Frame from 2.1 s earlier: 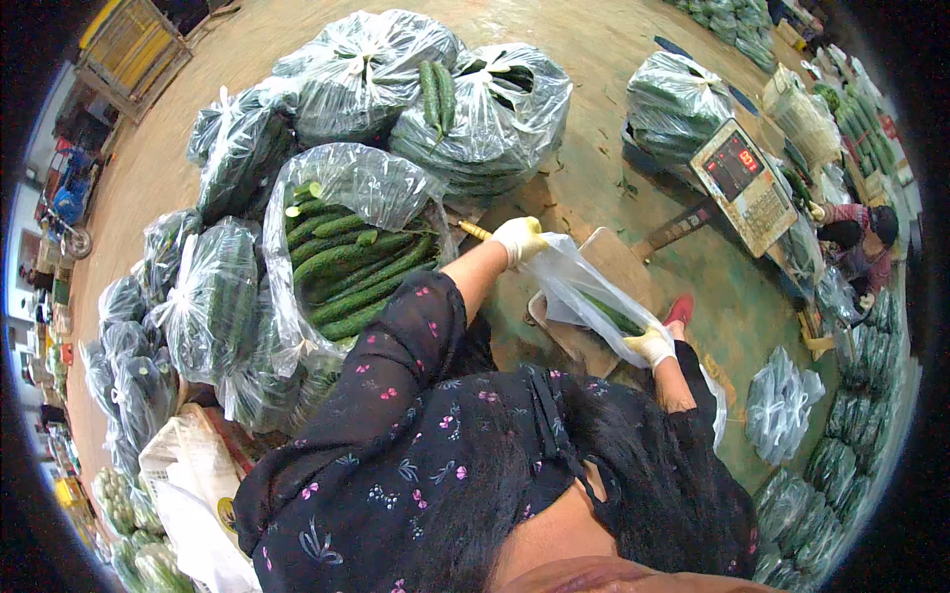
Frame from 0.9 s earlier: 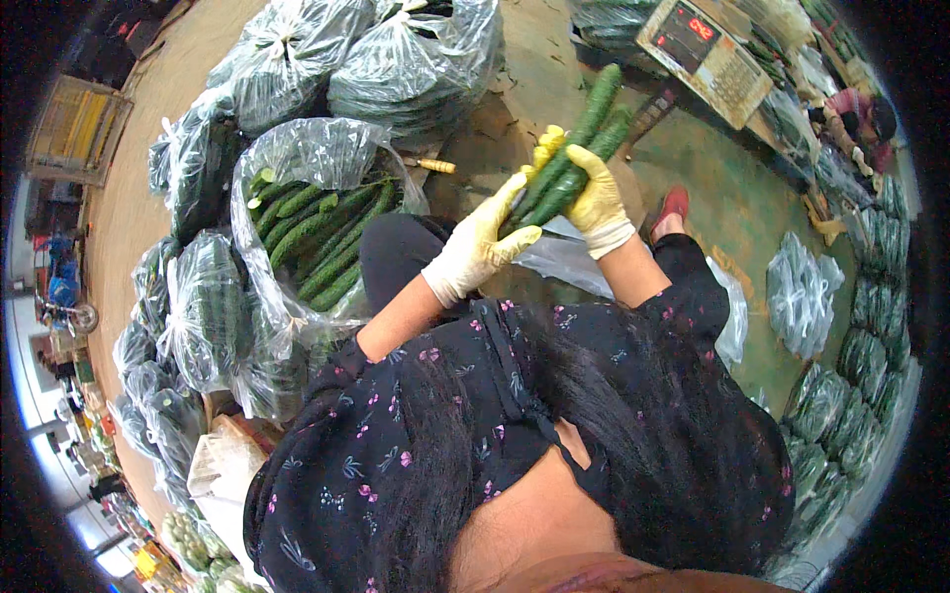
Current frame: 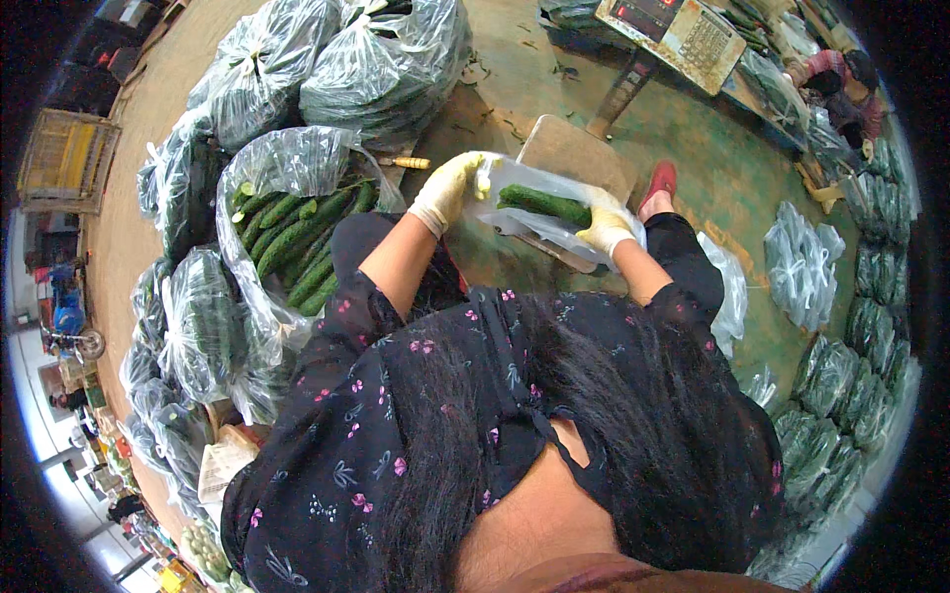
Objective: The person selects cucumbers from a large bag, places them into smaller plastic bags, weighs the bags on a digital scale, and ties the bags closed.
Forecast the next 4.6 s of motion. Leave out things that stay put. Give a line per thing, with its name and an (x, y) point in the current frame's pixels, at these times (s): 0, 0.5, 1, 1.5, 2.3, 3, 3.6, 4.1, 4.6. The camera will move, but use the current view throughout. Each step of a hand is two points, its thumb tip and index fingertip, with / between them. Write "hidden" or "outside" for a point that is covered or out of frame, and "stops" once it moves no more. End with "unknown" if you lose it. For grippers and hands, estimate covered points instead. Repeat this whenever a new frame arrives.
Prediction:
small translucent plastic bag: (549, 219) (569, 205) (549, 228) (549, 228) (549, 228) (549, 228) (567, 229) (565, 210) (573, 196)
long green cucumber: hidden hidden (347, 272) (362, 251) (262, 181) (733, 143) (647, 196) (546, 225) (569, 207)
left hand: (483, 156)/(498, 161) (501, 167)/(491, 148) (328, 264)/(324, 257) (366, 267)/(354, 262) (239, 165)/(262, 143) (509, 240)/(462, 203) (505, 189)/(515, 188) (499, 178)/(513, 171) (506, 167)/(520, 168)
right hand: (580, 229)/(588, 191) (606, 209)/(625, 168) (644, 192)/(652, 156) (629, 210)/(639, 175) (558, 176)/(542, 150) (695, 177)/(689, 127) (579, 243)/(575, 205) (595, 236)/(584, 225) (564, 235)/(564, 235)

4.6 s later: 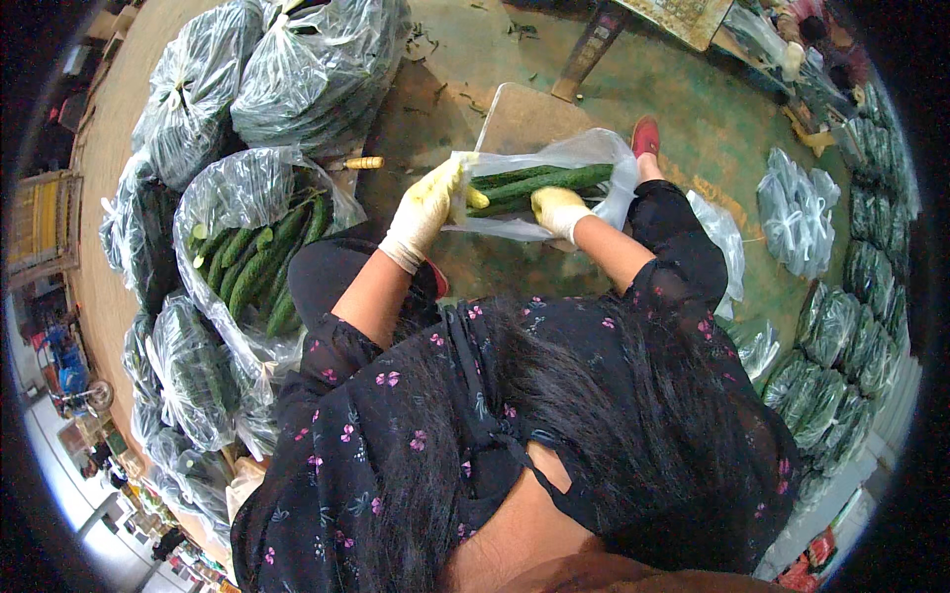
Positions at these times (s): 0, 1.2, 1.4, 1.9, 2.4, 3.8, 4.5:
small translucent plastic bag: (542, 190) (525, 214) (532, 215) (529, 197) (531, 192) (542, 200) (560, 187)
long green cucumber: (542, 182) (530, 183) (561, 183) (624, 177) (618, 169) (535, 190) (520, 166)
left hand: (459, 164)/(477, 159) (446, 134)/(468, 131) (449, 149)/(456, 141) (462, 152)/(449, 135) (473, 150)/(446, 127) (476, 179)/(472, 182) (494, 172)/(458, 153)
right hand: (540, 213)/(541, 212) (572, 195)/(564, 176) (622, 204)/(616, 180) (685, 232)/(698, 196) (679, 220)/(690, 183) (599, 231)/(600, 208) (524, 186)/(511, 179)

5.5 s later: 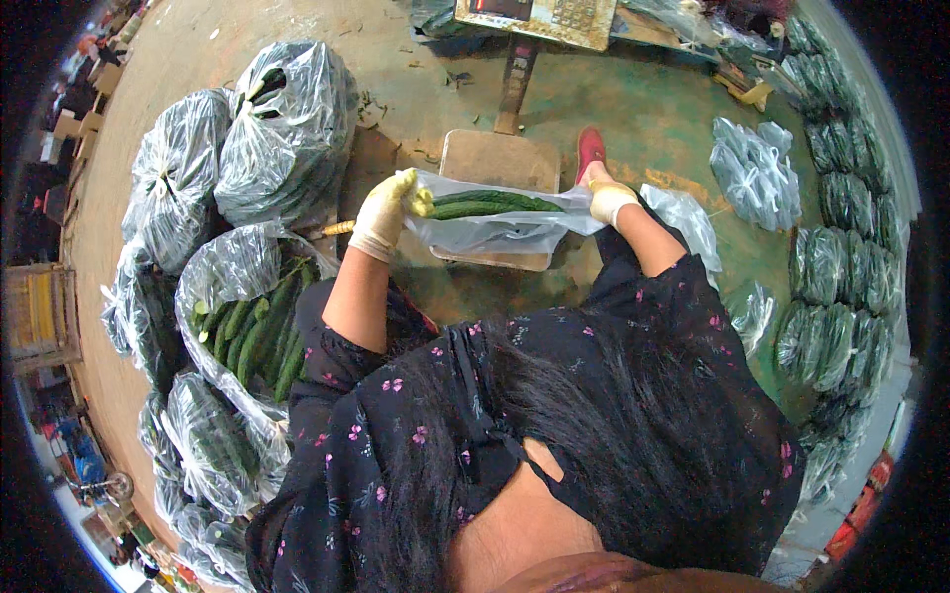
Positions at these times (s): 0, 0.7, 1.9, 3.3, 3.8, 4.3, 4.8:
small translucent plastic bag: (502, 219) (770, 342) (686, 379) (691, 356) (681, 347) (677, 323) (668, 341)
left hand: (408, 170)/(422, 181) (593, 201)/(684, 120) (695, 319)/(701, 301) (701, 304)/(742, 308) (703, 294)/(714, 292) (649, 313)/(641, 304) (705, 303)/(706, 279)
right hand: (597, 201)/(596, 179) (865, 322)/(912, 292) (691, 359)/(696, 337) (741, 266)/(729, 249) (711, 291)/(708, 259) (721, 242)/(718, 228) (726, 325)/(741, 289)

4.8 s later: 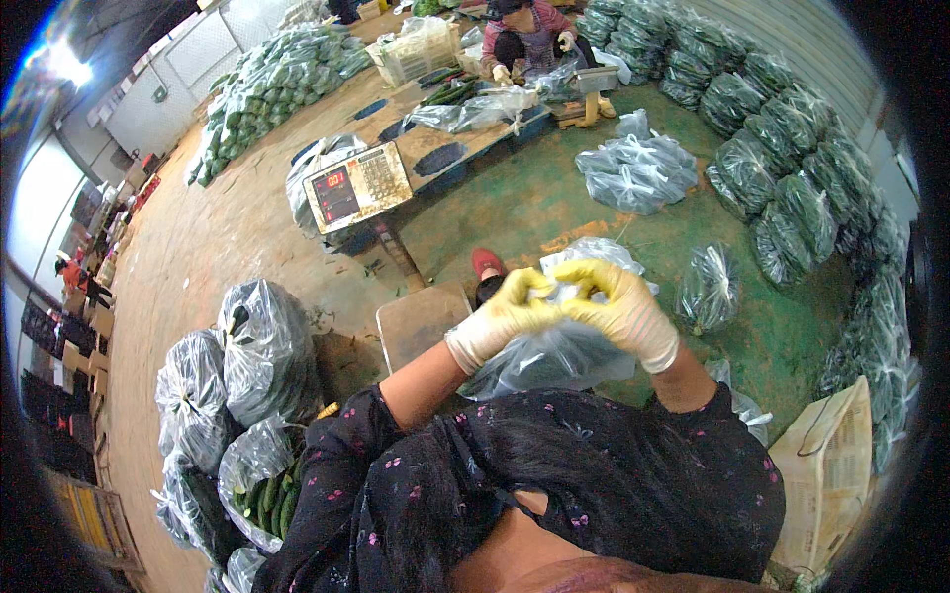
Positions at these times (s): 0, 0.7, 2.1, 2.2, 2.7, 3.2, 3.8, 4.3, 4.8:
small translucent plastic bag: (549, 356) (532, 366) (595, 341) (624, 348) (716, 402) hidden hidden hidden hidden
small translucent plastic bag: hidden hidden hidden hidden hidden (395, 547) (441, 559) (434, 518) (409, 521)
left hand: (555, 307)/(551, 290) (543, 333)/(553, 319) (509, 318)/(511, 316) (497, 322)/(498, 321) (381, 354)/(388, 354) (313, 470)/(305, 465) outside (444, 524)/(443, 523) (410, 541)/(397, 530)
right hand: (567, 308)/(559, 274) (544, 326)/(541, 313) (623, 325)/(620, 322) (639, 338)/(637, 337) (751, 345)/(757, 346) (501, 256)/(489, 246) (449, 324)/(434, 323) (482, 313)/(475, 303) (406, 369)/(395, 360)

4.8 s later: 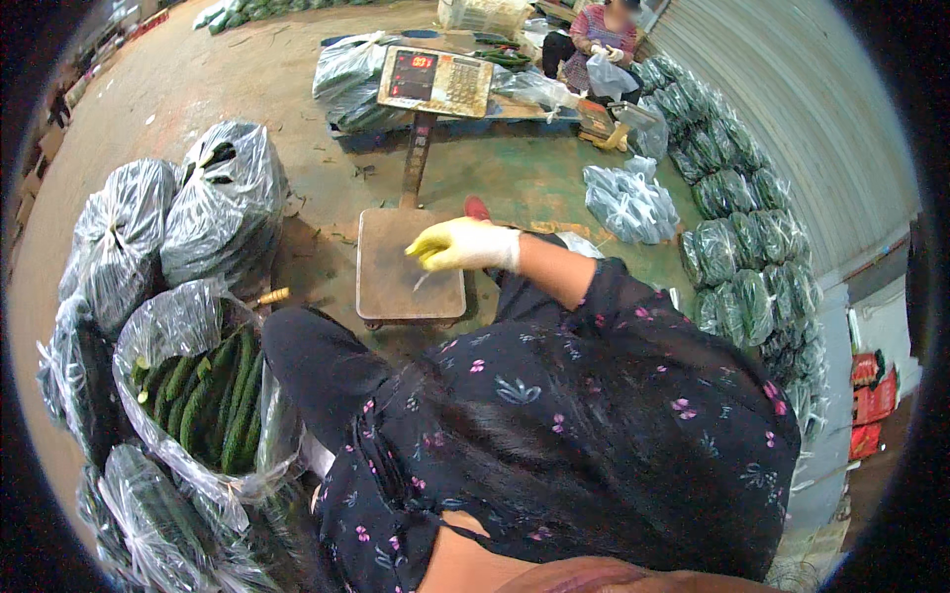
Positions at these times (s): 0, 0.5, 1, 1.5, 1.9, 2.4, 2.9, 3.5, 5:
small translucent plastic bag: (316, 452) (281, 409) (296, 413) (407, 217) (439, 262) (400, 281) (418, 268) (442, 226) (385, 266)
left hand: (313, 476)/(300, 460) (284, 425)/(277, 426) (296, 433)/(291, 439) (300, 338)/(301, 328) (409, 274)/(416, 272) (278, 275)/(334, 259) (334, 277)/(375, 259) (382, 249)/(409, 263) (311, 224)/(304, 216)
right hand: (429, 266)/(414, 255) (306, 453)/(280, 425) (296, 408)/(298, 397) (475, 162)/(452, 141) (492, 164)/(485, 166) (468, 165)/(464, 171) (470, 170)/(469, 176) (476, 149)/(447, 159) (495, 157)/(469, 140)

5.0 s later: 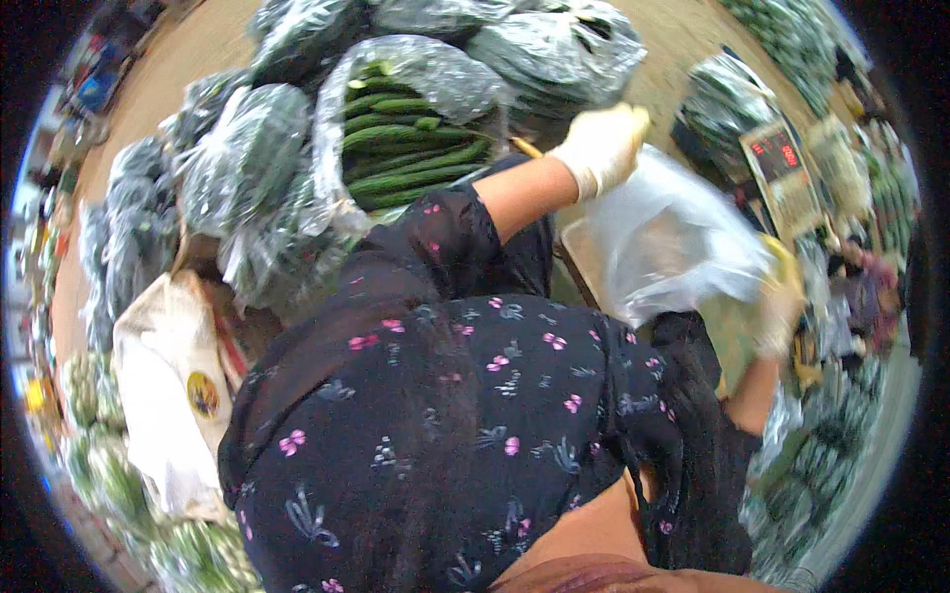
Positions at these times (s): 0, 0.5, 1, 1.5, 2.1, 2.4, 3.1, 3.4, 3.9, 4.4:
small translucent plastic bag: (675, 237) (636, 233) (591, 190) stops
slender green cucumber: hidden (415, 174) (415, 174) (415, 174) (421, 165) (404, 130) stops
thick green cucumber: (389, 136) (389, 136) (389, 136) (389, 136) (389, 136) (389, 136) (389, 136) (403, 143) (406, 162) (451, 147)
left hand: (634, 144)/(636, 134) (624, 213)/(625, 192) (464, 256)/(458, 241) (423, 229)/(415, 216) (392, 208)/(385, 196) (387, 177)/(391, 177) (388, 175)/(383, 172) (365, 162)/(359, 140) (375, 181)/(386, 193) (425, 168)/(462, 185)
right hand: (769, 271)/(770, 239) (703, 289)/(707, 283) (708, 309)/(723, 297) (725, 264)/(736, 247) (693, 238)/(699, 213) (693, 224)/(694, 202) (681, 230)/(682, 210) (675, 227)/(676, 205) (680, 230)/(678, 210) (612, 187)/(597, 175)

